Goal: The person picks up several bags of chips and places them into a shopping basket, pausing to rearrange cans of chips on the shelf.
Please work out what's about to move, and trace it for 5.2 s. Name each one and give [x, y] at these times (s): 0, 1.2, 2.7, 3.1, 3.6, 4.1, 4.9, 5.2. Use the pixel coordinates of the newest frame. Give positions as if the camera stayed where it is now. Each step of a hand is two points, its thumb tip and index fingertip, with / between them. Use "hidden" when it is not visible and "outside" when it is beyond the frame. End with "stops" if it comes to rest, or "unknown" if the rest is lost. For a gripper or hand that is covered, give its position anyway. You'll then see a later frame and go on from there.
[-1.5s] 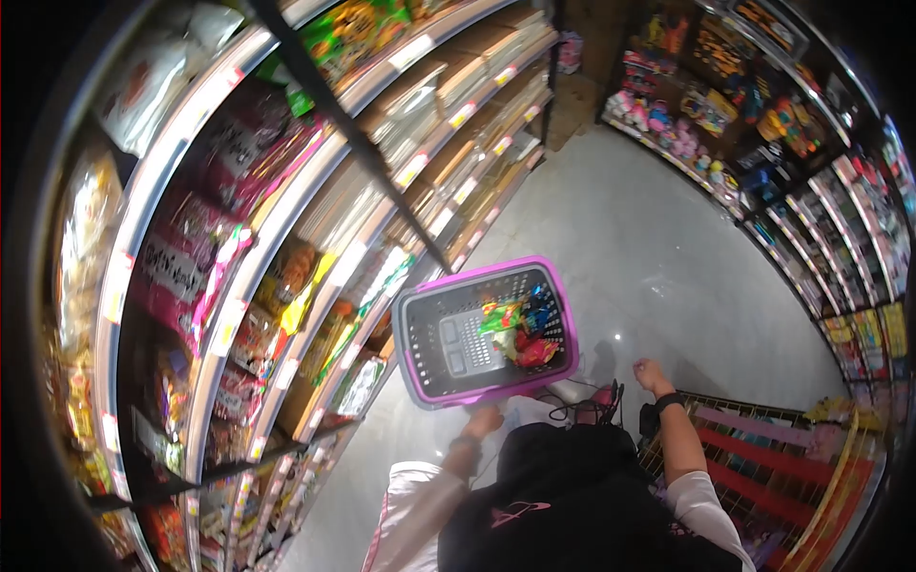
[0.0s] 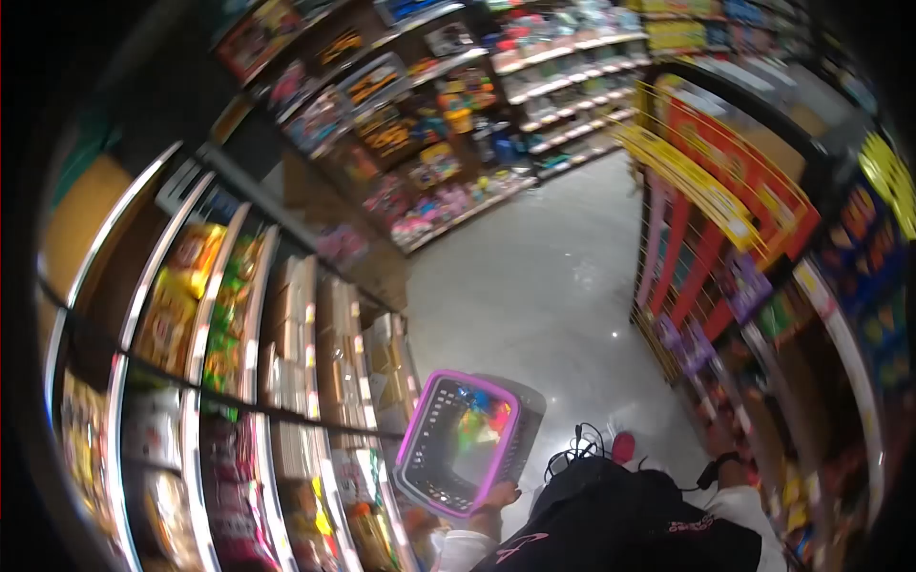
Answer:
black and orange Lay's chip bag: hidden hidden hidden [772, 465] [717, 433] [542, 432] [561, 337] [569, 307]
left hand: [519, 492]/[515, 492] [589, 449]/[590, 446] [770, 449]/[769, 445] [760, 454]/[761, 444] [673, 431]/[679, 427] [533, 483]/[529, 451] [570, 385]/[552, 368] [580, 346]/[562, 336]
right hand: [708, 438]/[715, 436] [724, 527]/[721, 527] [771, 466]/[772, 461] [769, 475]/[766, 475] [731, 473]/[734, 474] [605, 476]/[601, 465] [578, 304]/[568, 298] [581, 273]/[574, 277]

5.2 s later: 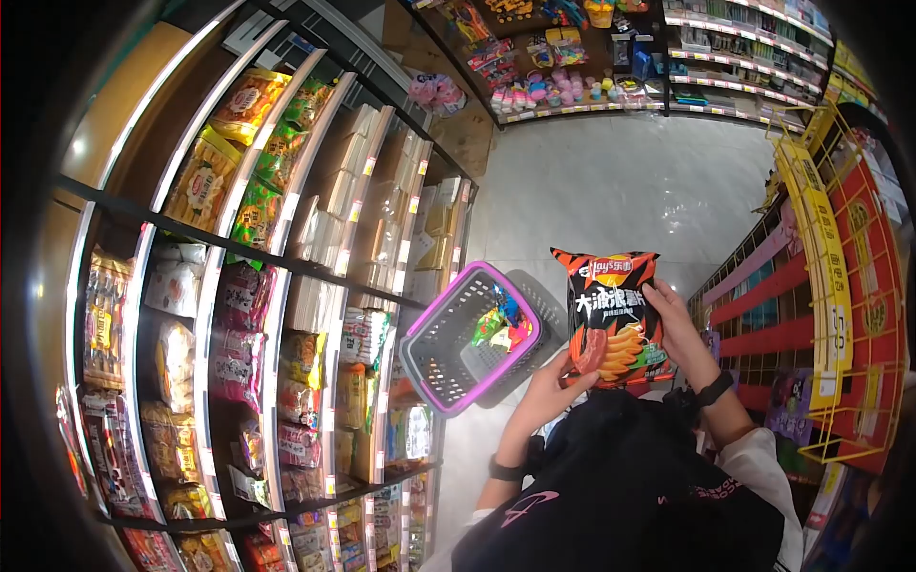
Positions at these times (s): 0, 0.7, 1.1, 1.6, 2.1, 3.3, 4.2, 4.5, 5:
black and orange Lay's chip bag: [611, 319] [587, 228] [545, 208] [515, 156] [484, 168] [403, 264] [452, 332] [475, 324] [475, 324]
left hand: [593, 375]/[586, 346] [529, 244]/[535, 225] [487, 204]/[486, 196] [480, 139]/[470, 141] [449, 160]/[442, 165] [374, 268]/[377, 273] [399, 277]/[405, 283] [417, 285]/[424, 294] [457, 305]/[461, 318]
right hand: [647, 287]/[639, 281] [591, 173]/[586, 173] [546, 129]/[540, 135] [502, 83]/[501, 88] [457, 104]/[456, 108] [346, 208]/[348, 212] [406, 299]/[407, 303] [434, 276]/[437, 274] [452, 224]/[456, 223]

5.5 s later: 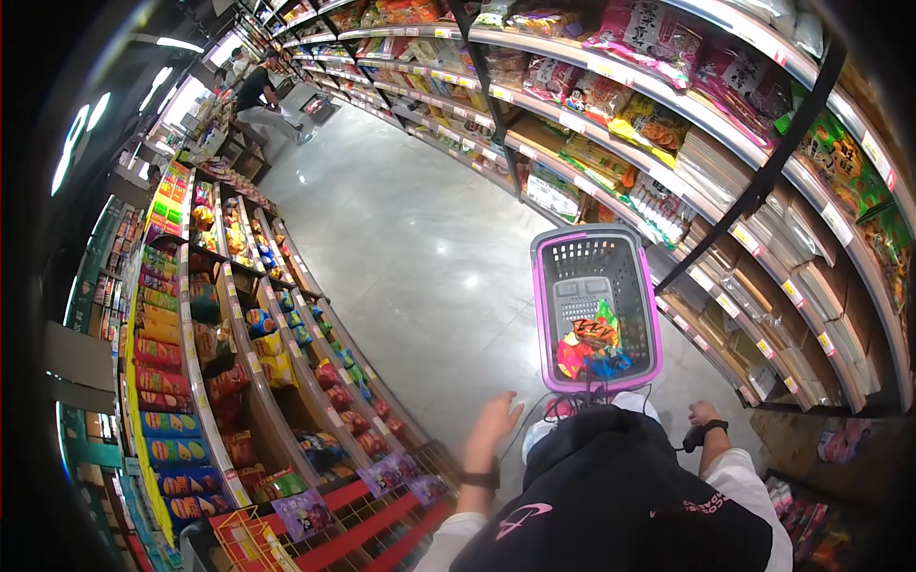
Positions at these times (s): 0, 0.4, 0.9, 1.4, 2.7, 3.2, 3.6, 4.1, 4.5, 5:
gray shopping basket with pink rim: [595, 309] [595, 309] [595, 309] [554, 281] [521, 270] stops
left hand: [522, 405]/[513, 393] [526, 408]/[517, 396] [524, 371]/[512, 363] [508, 403]/[494, 404] [441, 432]/[433, 426] [431, 430]/[427, 434] [463, 445]/[457, 450] [395, 431]/[390, 431] [359, 438]/[359, 440] [323, 458]/[323, 458]
right hand: [689, 406]/[689, 409] [688, 387]/[688, 390] [681, 348]/[682, 352] [605, 261]/[607, 264] [634, 359]/[638, 361] [577, 300]/[582, 299] [492, 288]/[496, 286] [564, 320]/[571, 322] [504, 344]/[510, 345] [495, 346]/[496, 343]

